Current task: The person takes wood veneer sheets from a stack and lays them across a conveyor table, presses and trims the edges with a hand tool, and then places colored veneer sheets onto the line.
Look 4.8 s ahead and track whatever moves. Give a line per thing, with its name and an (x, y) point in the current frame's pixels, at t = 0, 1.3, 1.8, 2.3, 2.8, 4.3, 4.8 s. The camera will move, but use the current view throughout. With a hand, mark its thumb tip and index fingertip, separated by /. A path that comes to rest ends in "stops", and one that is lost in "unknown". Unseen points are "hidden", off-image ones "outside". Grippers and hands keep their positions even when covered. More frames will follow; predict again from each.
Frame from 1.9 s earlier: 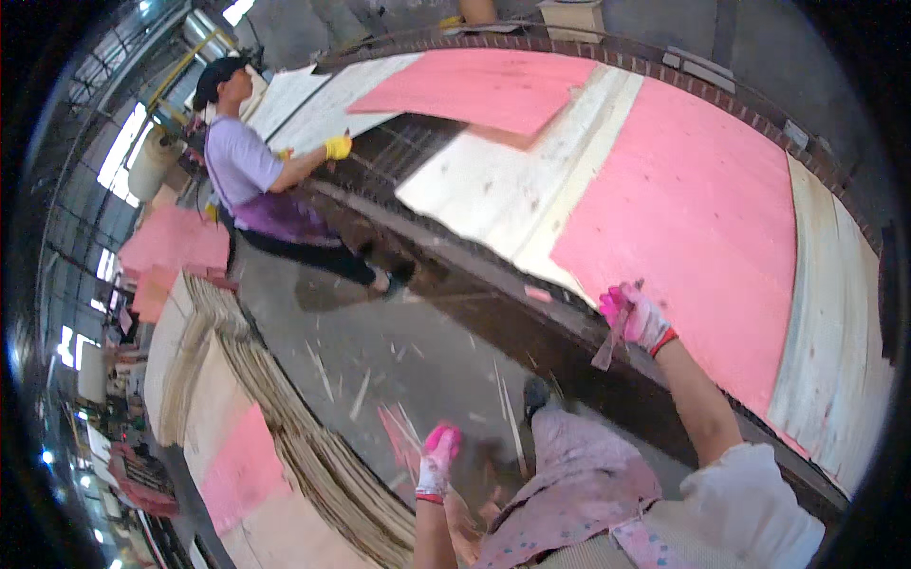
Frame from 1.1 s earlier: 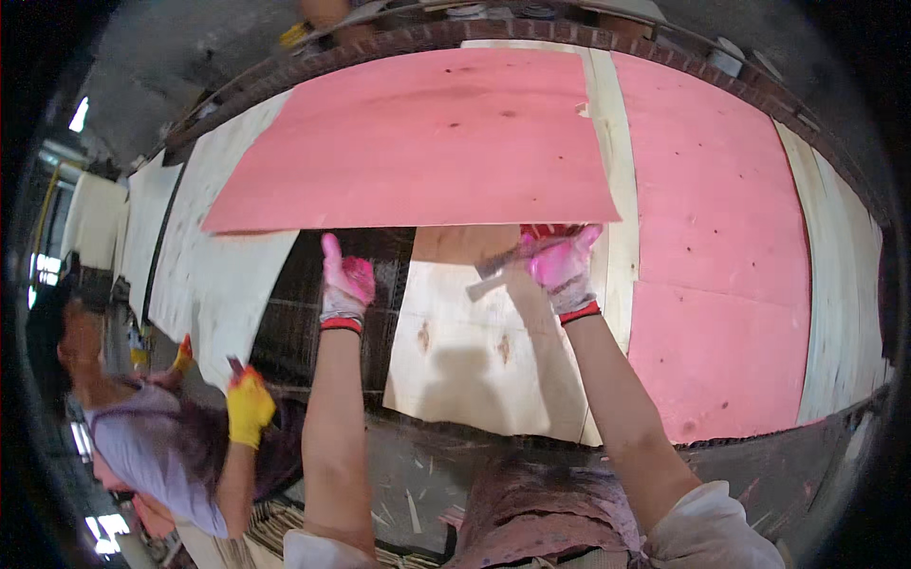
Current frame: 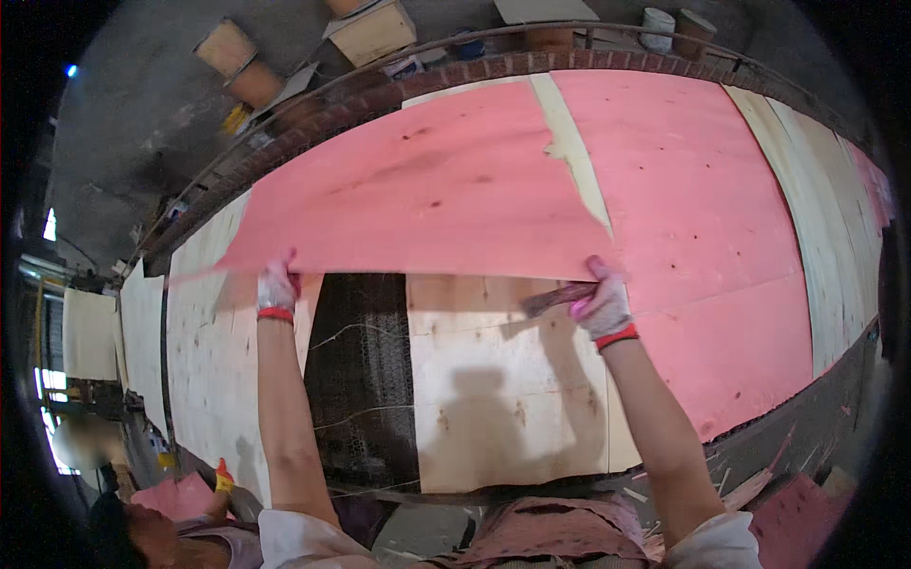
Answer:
metal scraper knife: (564, 296) (583, 307) (510, 255) (607, 308) (609, 323) (638, 389) (575, 472)
large pink veneer sheet: (413, 192) (440, 162) (390, 197) (466, 204) (471, 214) (401, 245) (392, 237)
left hand: (287, 246)/(290, 241) (283, 117)/(297, 107) (259, 327)/(269, 324) (364, 318)/(375, 315) (385, 328)/(391, 330) (390, 347)/(402, 336) (451, 434)/(422, 413)
right hand: (594, 254)/(588, 252) (606, 275)/(597, 265) (575, 215)/(578, 198) (623, 275)/(620, 275) (616, 307)/(619, 303) (631, 341)/(628, 345) (566, 477)/(571, 459)

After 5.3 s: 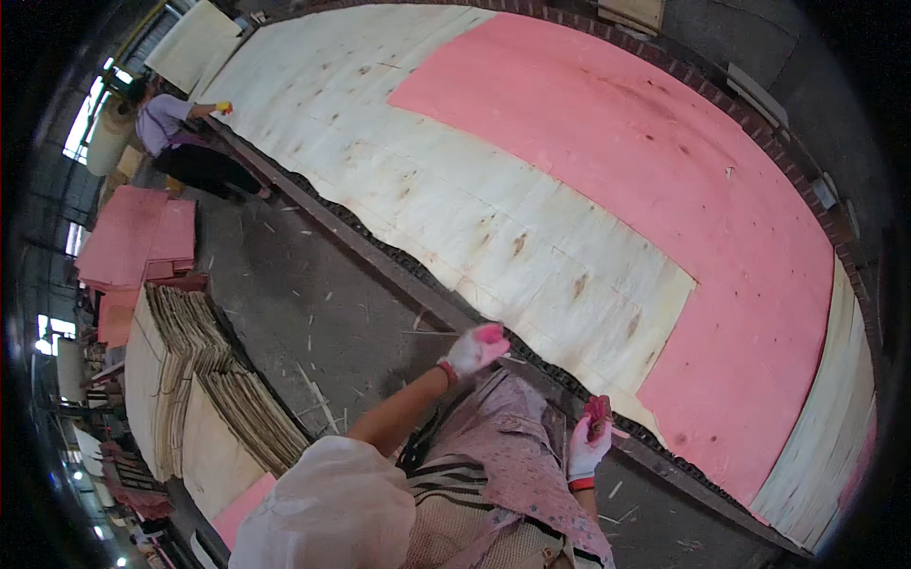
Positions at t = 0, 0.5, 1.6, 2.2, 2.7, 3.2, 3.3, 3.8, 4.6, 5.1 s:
metal scraper knife: (596, 420) (568, 441) (411, 399) (318, 416) (275, 477) (210, 411) (210, 387) (581, 429) (653, 422) (639, 429)
notched pink veneer sheet: (245, 512) (245, 512) (245, 512) (263, 521) (225, 530) (226, 465) (231, 440) (375, 401) (550, 265) (520, 261)
left hand: (501, 346)/(496, 328) (419, 437)/(412, 421) (336, 532)/(347, 526) (332, 546)/(346, 547) (275, 555)/(282, 551) (274, 527)/(278, 500) (268, 521)/(273, 499) (241, 413)/(244, 394) (393, 213)/(408, 215) (415, 270)/(424, 273)
right hand: (587, 417)/(601, 400) (561, 443)/(566, 428) (402, 397)/(399, 389) (316, 421)/(315, 415) (264, 479)/(274, 475) (214, 427)/(216, 417) (212, 400)/(217, 393) (549, 429)/(556, 405) (653, 389)/(650, 398) (643, 411)/(652, 402)

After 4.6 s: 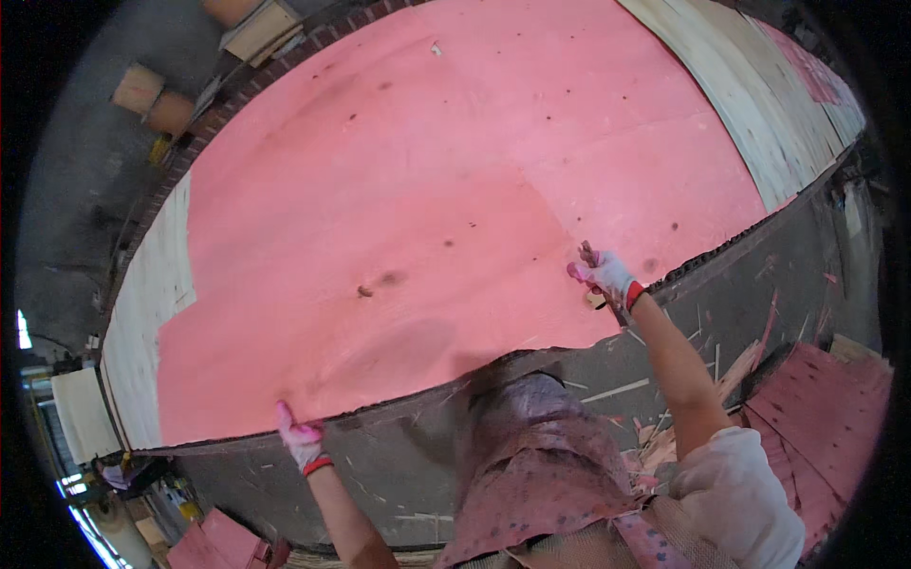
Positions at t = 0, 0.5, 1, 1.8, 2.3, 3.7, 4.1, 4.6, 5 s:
metal scraper knife: (602, 284) (607, 288) (613, 286) (603, 352) (601, 365) (615, 335) (602, 308) (573, 294) (621, 414)
notched pink veneer sheet: (391, 299) (382, 315) (374, 317) (406, 300) (426, 293) (426, 300) (419, 300) (420, 297) (435, 289)
left hand: (278, 407)/(287, 393) (344, 401)/(352, 394) (338, 396)/(347, 393) (441, 343)/(418, 310) (504, 364)/(522, 333) (508, 365)/(525, 334) (514, 362)/(529, 337) (512, 365)/(526, 330) (446, 354)/(429, 315)
right hand: (569, 268)/(578, 272) (592, 274)/(591, 258) (593, 271)/(592, 260) (605, 322)/(619, 321) (591, 327)/(593, 335) (595, 322)/(602, 299) (602, 310)/(602, 296) (580, 309)/(578, 298) (632, 382)/(629, 384)

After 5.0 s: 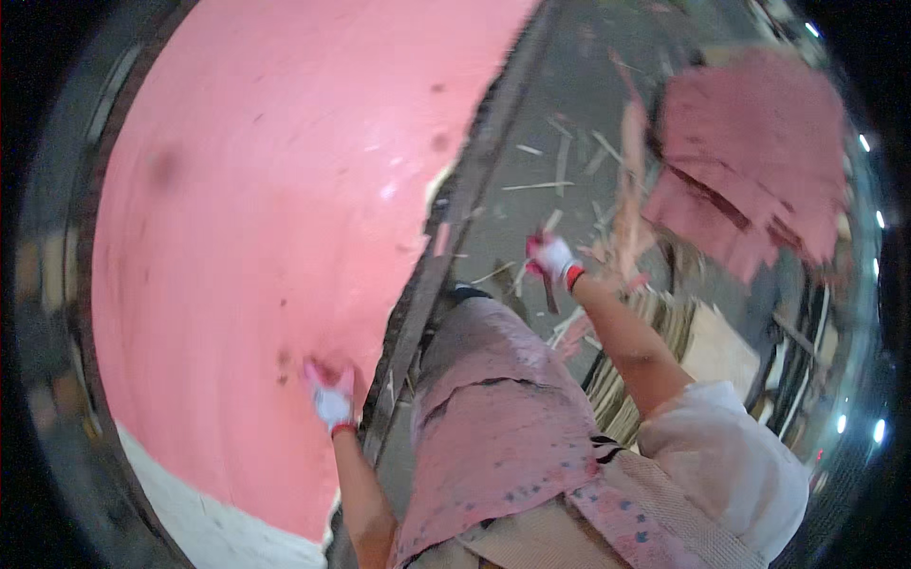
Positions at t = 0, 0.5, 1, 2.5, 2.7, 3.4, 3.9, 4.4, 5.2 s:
metal scraper knife: (547, 282) (575, 443) (610, 379) (623, 263) (680, 242) (801, 250) (816, 249) (770, 236) (810, 260)
knotty brown veneer piece: (628, 192) (628, 192) (628, 192) (635, 190) (679, 189) (761, 224) (781, 208) (816, 182) (806, 222)
left hand: (355, 371)/(317, 356) (326, 379)/(318, 365) (377, 391)/(377, 393) (590, 232)/(582, 220) (634, 224)/(626, 203) (757, 212)/(776, 194) (811, 223)/(810, 188) (851, 218)/(852, 191) (813, 235)/(814, 234)
right hand: (532, 248)/(531, 251) (573, 427)/(574, 429) (614, 360)/(611, 361) (628, 264)/(626, 269) (678, 237)/(673, 238) (805, 224)/(796, 229) (819, 254)/(815, 245) (767, 236)/(768, 227) (812, 249)/(816, 246)

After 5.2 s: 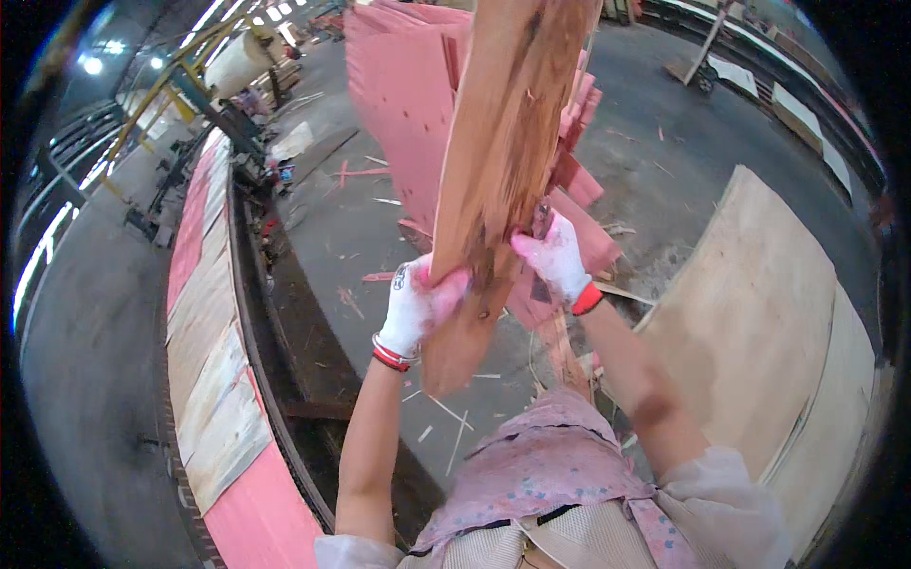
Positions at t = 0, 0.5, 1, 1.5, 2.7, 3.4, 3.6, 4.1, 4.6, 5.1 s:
metal scraper knife: (542, 235) (649, 330) (730, 435) (677, 370) outside outside outside outside outside (606, 561)
knotty brown veneer piece: (501, 171) (404, 245) (288, 238) (606, 110) hidden hidden hidden hidden hidden hidden
narrow brown veneer strip: hidden (610, 330) (707, 401) (647, 361) outside outside outside outside outside outside
left hand: (467, 273)/(469, 259) (388, 228)/(380, 216) (216, 210)/(231, 187) (491, 143)/(531, 131) outside unknown
right hand: (518, 232)/(516, 204) (663, 287)/(667, 285) (758, 416)/(757, 421) (699, 331)/(696, 317) outside outside outside outside outside (606, 539)/(604, 538)

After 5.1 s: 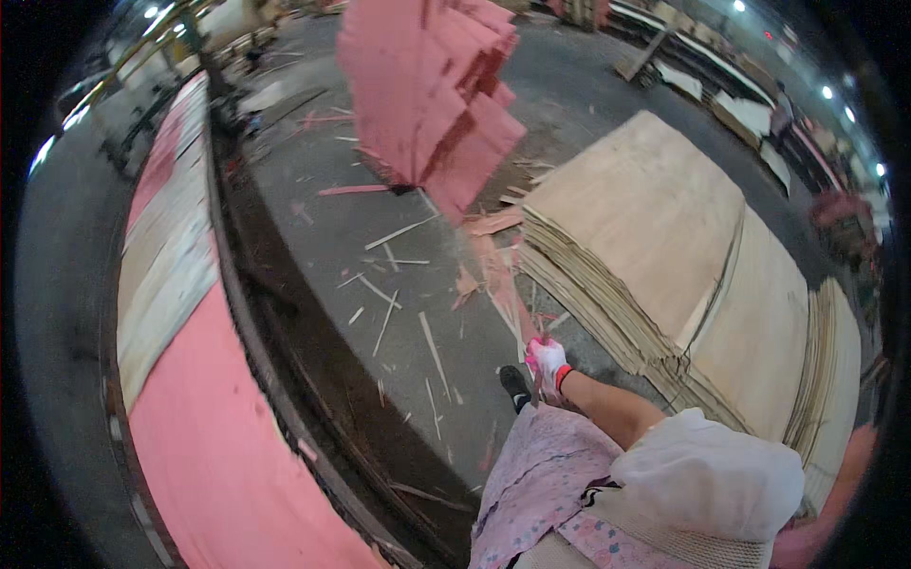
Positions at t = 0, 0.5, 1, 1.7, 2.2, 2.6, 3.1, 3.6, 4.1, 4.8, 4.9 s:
metal scraper knife: (537, 381) (599, 300) (630, 268) (625, 399) (554, 329) (467, 310) (276, 322) (230, 342) (233, 331) (264, 414) (281, 441)
large pale veneer sheet: (648, 220) (648, 220) (648, 199) (643, 213) (556, 160) (260, 226) (164, 390) (178, 416) (181, 416) (202, 425) (204, 425)
left hand: outside/(424, 567) (386, 474)/(393, 478) (436, 265)/(435, 276) (600, 196)/(595, 195) (437, 184)/(428, 177) (318, 416)/(310, 416) (264, 485)/(272, 490) (257, 487)/(276, 503) (236, 474)/(255, 488) (331, 473)/(323, 497) (331, 481)/(321, 503)
right hand: (530, 347)/(529, 349) (621, 283)/(608, 292) (669, 254)/(659, 259) (649, 369)/(645, 373) (571, 302)/(565, 308) (454, 263)/(448, 271) (251, 309)/(255, 307) (210, 341)/(215, 337) (214, 330)/(218, 329) (264, 414)/(261, 418) (281, 435)/(278, 440)

